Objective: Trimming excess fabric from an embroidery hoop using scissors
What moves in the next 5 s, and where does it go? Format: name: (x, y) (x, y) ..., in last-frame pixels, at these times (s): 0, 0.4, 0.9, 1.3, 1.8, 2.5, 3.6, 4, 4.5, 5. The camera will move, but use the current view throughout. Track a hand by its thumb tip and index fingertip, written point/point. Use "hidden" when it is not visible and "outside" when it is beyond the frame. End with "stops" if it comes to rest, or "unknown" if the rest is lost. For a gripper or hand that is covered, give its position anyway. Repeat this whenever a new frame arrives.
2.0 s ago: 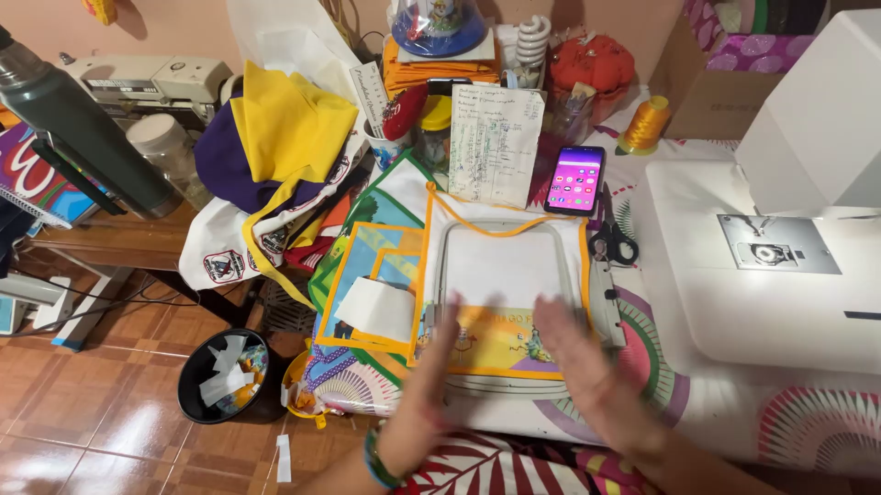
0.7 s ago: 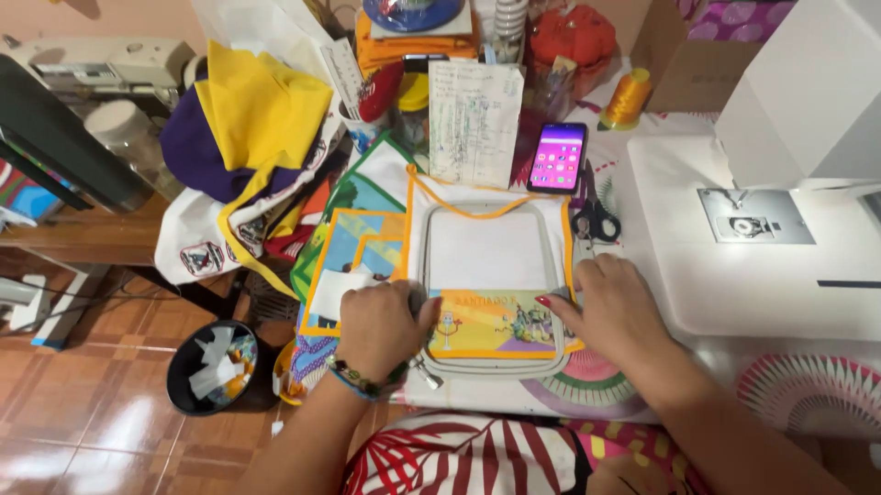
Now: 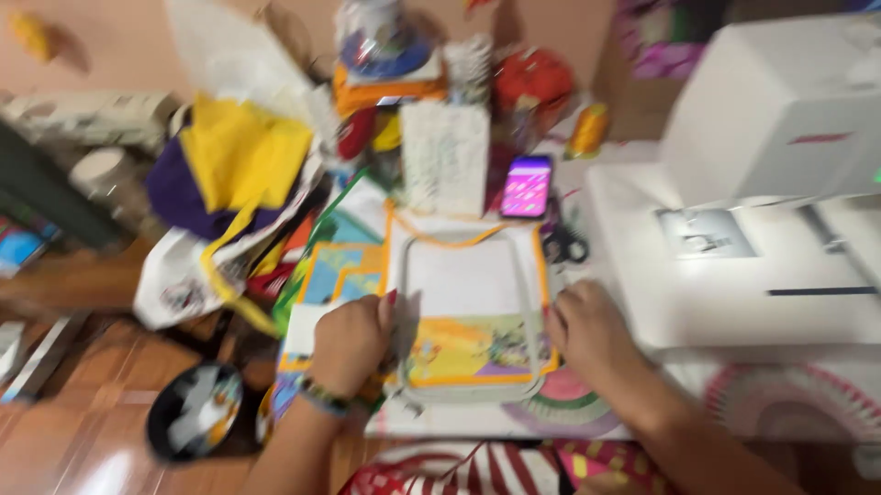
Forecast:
grey inner embroidery hoop: (468, 315) (468, 315) (468, 315) (459, 315) (474, 308) (669, 344) (704, 297) (717, 263) (712, 249) (712, 249)
grey magnetic hoop clip: (396, 311) (474, 301) (689, 275) stops
left hand: (389, 300)/(377, 321) (677, 269)/(636, 281) (521, 288)/(494, 282) (451, 412)/(432, 384) (465, 388)/(449, 369) (620, 443)/(578, 408) (705, 390)/(711, 374) (760, 341)/(777, 322) (448, 321)/(430, 317) (408, 413)/(415, 342)
right hand: (552, 312)/(563, 317) (737, 253)/(755, 287) (618, 341)/(622, 341) (487, 410)/(493, 382) (550, 329)/(544, 329) (721, 266)/(714, 244) (790, 184)/(786, 186) (754, 209)/(747, 221) (685, 289)/(683, 283) (546, 365)/(531, 357)

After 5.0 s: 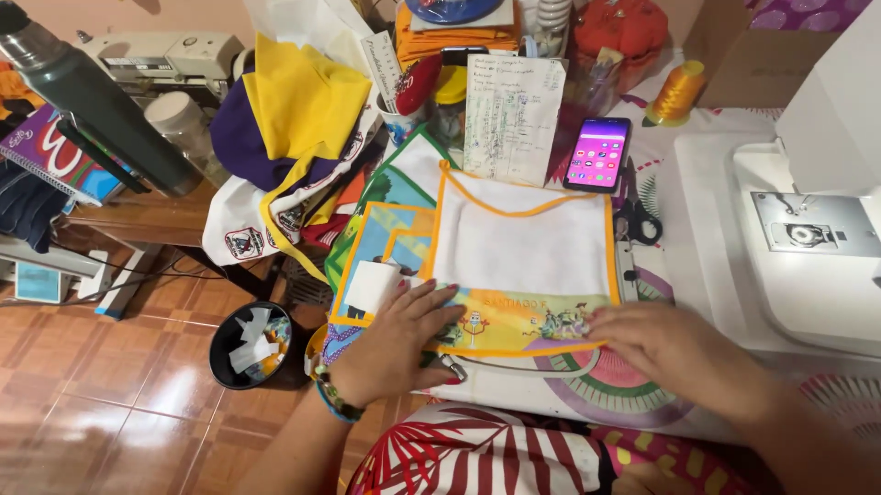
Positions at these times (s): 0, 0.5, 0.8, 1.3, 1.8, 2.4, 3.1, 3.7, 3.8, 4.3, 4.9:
white embroidered bib with orange trim: (523, 268) (494, 224) (416, 222) (457, 266) (460, 263) (496, 235) (500, 246) (504, 234) stops
black-handled scissors: (635, 213) (635, 213) (635, 213) (621, 214) (630, 231) (659, 209) (608, 305) (575, 316) (572, 317) (570, 315) (564, 315)
left hand: (453, 379)/(466, 309) (456, 211)/(466, 210) (354, 194)/(395, 201) (411, 261)/(453, 257) (433, 268)/(455, 253) (469, 219)/(496, 217) (469, 223)/(498, 225) (469, 238)/(498, 209) stops
right hand: (605, 349)/(588, 338) (678, 188)/(663, 163) (688, 217)/(669, 207) (624, 220)/(631, 195) (633, 219)/(646, 195) (687, 225)/(701, 230) (640, 325)/(607, 311) (588, 322)/(567, 316) (584, 341)/(567, 317) (573, 345)/(560, 317) (575, 342)/(563, 315)

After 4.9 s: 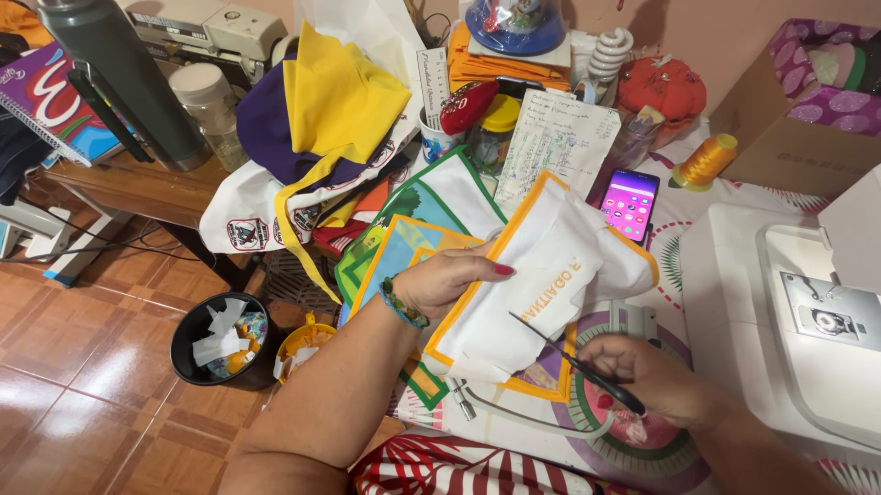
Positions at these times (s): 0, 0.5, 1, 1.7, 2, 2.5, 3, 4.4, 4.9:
white embroidered bib with orange trim: (542, 278) (546, 286) (550, 294) (543, 298) (549, 317) (554, 336) stops
black-handled scissors: (581, 366) (563, 358) (558, 358) (560, 362) (592, 352) (588, 313) (602, 304) (616, 305) (610, 304)
white stabilizer strip: hidden hidden hidden hidden hidden (430, 318) (359, 263) (337, 115) (334, 120)
left hand: (505, 276)/(534, 252) (513, 282)/(544, 258) (519, 288)/(547, 270) (517, 281)/(544, 265) (540, 278)/(522, 300) (465, 439)/(492, 389) (345, 244)/(344, 230) (319, 91)/(305, 68) (552, 314)/(524, 352)
right hand: (591, 396)/(578, 365) (572, 384)/(560, 358) (565, 389)/(546, 341) (573, 395)/(566, 363) (597, 362)/(585, 346) (605, 349)/(601, 305) (606, 339)/(611, 299) (607, 336)/(622, 296) (601, 339)/(614, 300)

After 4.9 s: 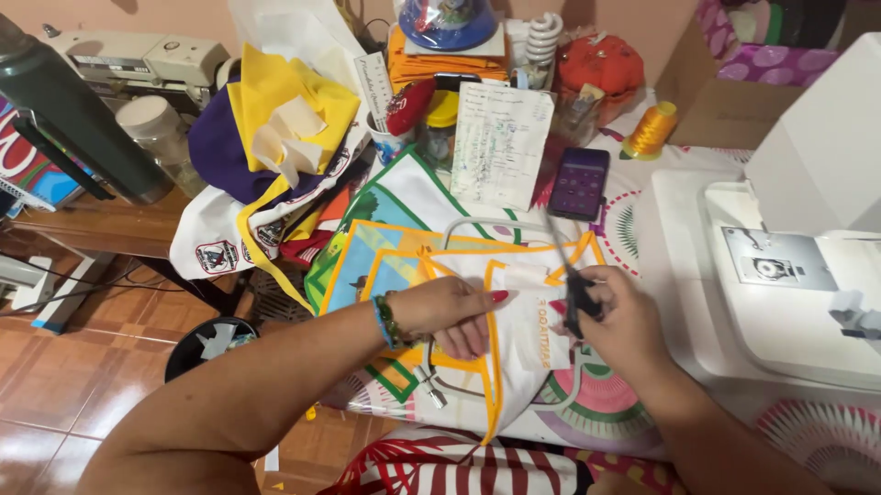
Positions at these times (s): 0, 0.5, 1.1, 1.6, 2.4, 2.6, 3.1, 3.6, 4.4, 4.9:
white embroidered bib with orange trim: (523, 323) (506, 273) (512, 262) (485, 232) (489, 238) (486, 240) (486, 241) (494, 248) (506, 255) (516, 262)
black-handled scissors: (571, 282) (599, 271) (607, 279) (570, 297) (555, 290) (559, 293) (561, 284) (553, 284) (564, 280) (566, 278)
left hand: (510, 298)/(490, 338) (513, 214)/(509, 208) (516, 213)/(523, 209) (459, 209)/(471, 188) (463, 217)/(476, 205) (463, 216)/(477, 202) (462, 216)/(482, 203) (474, 224)/(493, 211) (488, 233)/(505, 217) (498, 238)/(526, 226)
right hand: (567, 317)/(575, 277) (582, 311)/(604, 264) (591, 309)/(608, 272) (580, 322)/(575, 276) (569, 326)/(569, 288) (570, 326)/(572, 290) (571, 323)/(581, 277) (568, 319)/(575, 272) (572, 315)/(576, 271) (573, 313)/(585, 272)

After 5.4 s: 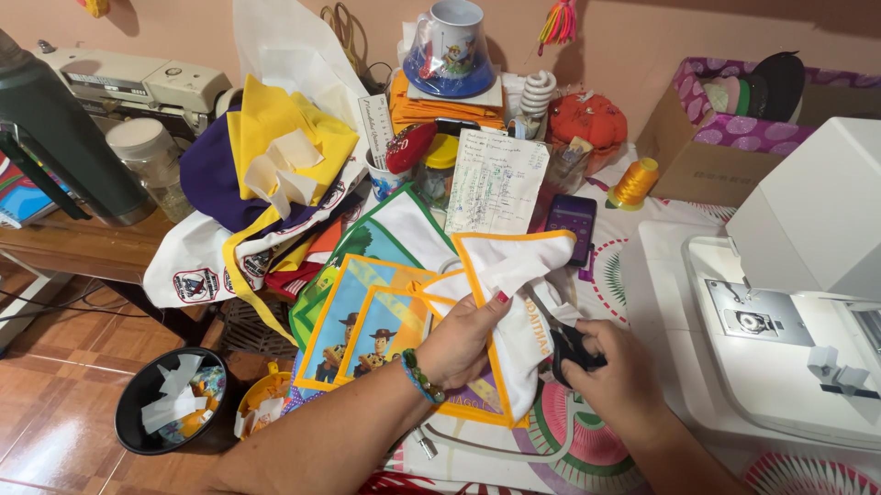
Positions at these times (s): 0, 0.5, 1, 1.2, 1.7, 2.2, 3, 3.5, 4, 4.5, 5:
white embroidered bib with orange trim: (518, 313) (482, 320) (488, 334) (488, 334) (525, 289) (561, 298) (491, 343) (532, 359) (534, 342) (526, 338) (500, 314)
black-handled scissors: (562, 333) (560, 354) (557, 357) (560, 358) (596, 328) (619, 323) (645, 331) (621, 314) (550, 354) (592, 308) (598, 342)
left hand: (506, 296)/(526, 286) (480, 270)/(494, 302) (491, 279)/(498, 309) (492, 279)/(496, 306) (441, 364)/(532, 318) (520, 422)/(550, 363) (465, 418)/(498, 378) (474, 453)/(513, 416) (519, 327)/(515, 301) (526, 315)/(516, 288) (479, 294)/(485, 261)
right hand: (567, 367)/(578, 328) (571, 380)/(563, 331) (569, 386)/(566, 339) (569, 383)/(567, 340) (588, 347)/(598, 341) (652, 351)/(600, 323) (710, 366)/(610, 338) (570, 333)/(597, 300) (537, 338)/(550, 311) (574, 320)/(601, 292) (609, 386)/(602, 332)

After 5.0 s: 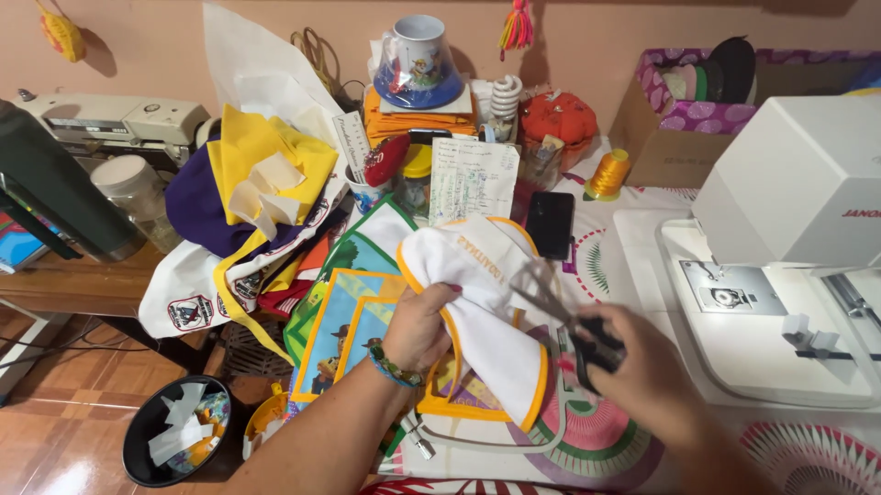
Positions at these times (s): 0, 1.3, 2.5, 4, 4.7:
white embroidered bib with orange trim: (479, 309) (485, 327) (492, 329) (511, 336) (511, 336)
black-handled scissors: (575, 327) (553, 338) (557, 337) stops
left hand: (457, 291)/(462, 259) (477, 285)/(487, 263) (483, 293)/(489, 271) (509, 328)/(521, 309) (509, 328)/(521, 310)
right hand: (590, 368)/(579, 317) (566, 376)/(565, 334) (568, 376)/(570, 328) (571, 370)/(569, 323) (574, 369)/(572, 324)

